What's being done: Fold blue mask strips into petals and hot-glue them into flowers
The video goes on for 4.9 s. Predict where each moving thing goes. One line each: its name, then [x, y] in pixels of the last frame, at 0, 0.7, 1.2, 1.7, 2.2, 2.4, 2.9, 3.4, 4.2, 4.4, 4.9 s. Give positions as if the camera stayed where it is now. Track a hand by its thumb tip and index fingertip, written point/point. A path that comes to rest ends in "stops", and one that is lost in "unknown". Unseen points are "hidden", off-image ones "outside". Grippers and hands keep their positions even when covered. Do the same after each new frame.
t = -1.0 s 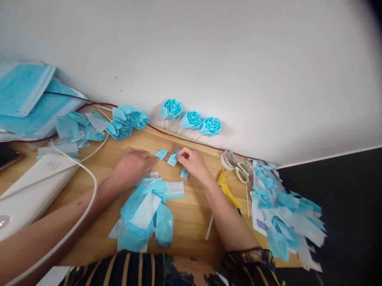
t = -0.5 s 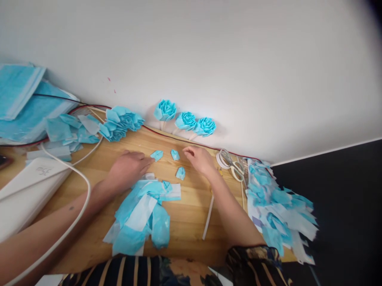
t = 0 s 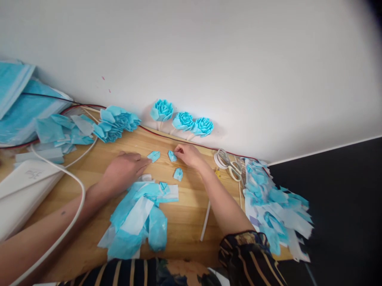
small blue folded petal: [172, 156] [165, 157] [159, 157] stops
yellow hot glue gun: [218, 172] [218, 172] [218, 172] [218, 172] [218, 172] [218, 172] [218, 172] [218, 172] [215, 184] [215, 184] [203, 170]
right hand: [176, 154]/[174, 155] [170, 156]/[170, 153] [165, 157]/[163, 155] [164, 158]/[160, 156] [162, 158]/[158, 156] [162, 158]/[158, 156] [167, 155]/[162, 154] [165, 158]/[155, 155] [221, 190]/[215, 174] [224, 198]/[215, 178] [204, 171]/[200, 159]

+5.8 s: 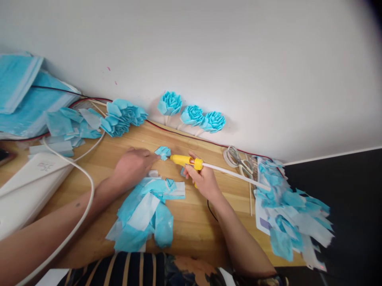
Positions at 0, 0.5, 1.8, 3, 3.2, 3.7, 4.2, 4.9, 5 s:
small blue folded petal: [184, 172] [184, 172] [184, 172] [170, 158] stops
yellow hot glue gun: [188, 162] [187, 162] [220, 172] [221, 175] stops
right hand: [186, 166]/[182, 164] [184, 166]/[186, 152] [227, 179]/[220, 162] [175, 153]/[174, 155] [174, 153]/[173, 154] [174, 153]/[172, 154] [181, 148]/[173, 144] [181, 151]/[175, 144] [184, 156]/[177, 147]

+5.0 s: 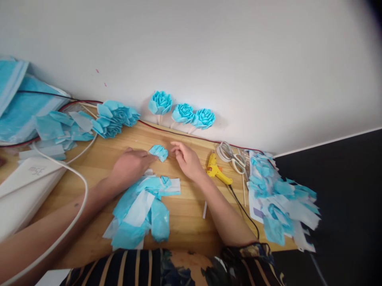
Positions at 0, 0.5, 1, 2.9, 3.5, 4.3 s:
yellow hot glue gun: [214, 170] [213, 167] [216, 164] hidden [205, 168] [209, 169]
right hand: [177, 153]/[170, 145] [212, 172]/[206, 164] [217, 173]/[219, 153] unknown

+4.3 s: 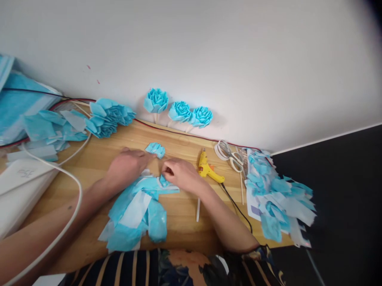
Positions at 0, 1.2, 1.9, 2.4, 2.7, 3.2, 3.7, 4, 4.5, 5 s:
blue folded petal cluster: [156, 149] [156, 150] [156, 151] [156, 150] [157, 151] [157, 151] [158, 151] [157, 150] [166, 150] [166, 150]
small blue folded petal: [164, 180] [170, 163] [165, 155] [164, 155] [164, 155] [165, 156] [166, 156] [164, 155] hidden hidden
right hand: [166, 172]/[165, 174] [172, 156]/[171, 158] [171, 152]/[170, 153] [171, 152]/[170, 154] [171, 152]/[169, 154] [174, 153]/[162, 152] [181, 151]/[169, 148] [177, 162]/[163, 159] [187, 157]/[178, 150] [188, 157]/[183, 147]

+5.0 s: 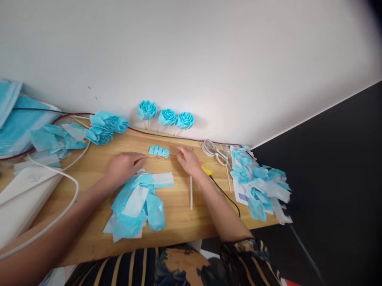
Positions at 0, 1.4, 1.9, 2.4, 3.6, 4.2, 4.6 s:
blue folded petal cluster: [159, 151] [143, 155] [141, 155] [141, 153] [141, 153] [142, 152] [138, 151]
left hand: [144, 159]/[148, 159] [141, 165]/[144, 165] [140, 162]/[144, 164] [139, 162]/[137, 170] unknown
right hand: [179, 156]/[174, 148] [180, 150]/[179, 151] [160, 161]/[158, 157] [176, 150]/[177, 153] [158, 156]/[150, 142] [158, 155]/[154, 135] [143, 154]/[135, 135]

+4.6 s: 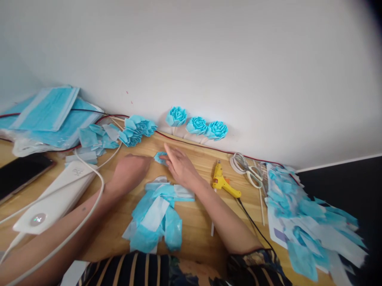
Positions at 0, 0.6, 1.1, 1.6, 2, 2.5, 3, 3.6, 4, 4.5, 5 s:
left hand: [150, 161]/[149, 168] [145, 163]/[150, 163] [151, 164]/[157, 161] [151, 163]/[158, 160] [155, 167]/[162, 164] [156, 168]/[161, 166] [154, 166]/[163, 165] [157, 169]/[161, 166] [153, 164]/[160, 162] stops
right hand: [166, 162]/[162, 142] [163, 150]/[159, 134] [167, 158]/[163, 141] [177, 149]/[174, 134] [174, 161]/[170, 146] [180, 152]/[175, 139] [178, 158]/[172, 146] [189, 148]/[182, 140] [179, 149]/[174, 140] [166, 146]/[161, 143] [171, 141]/[170, 144]

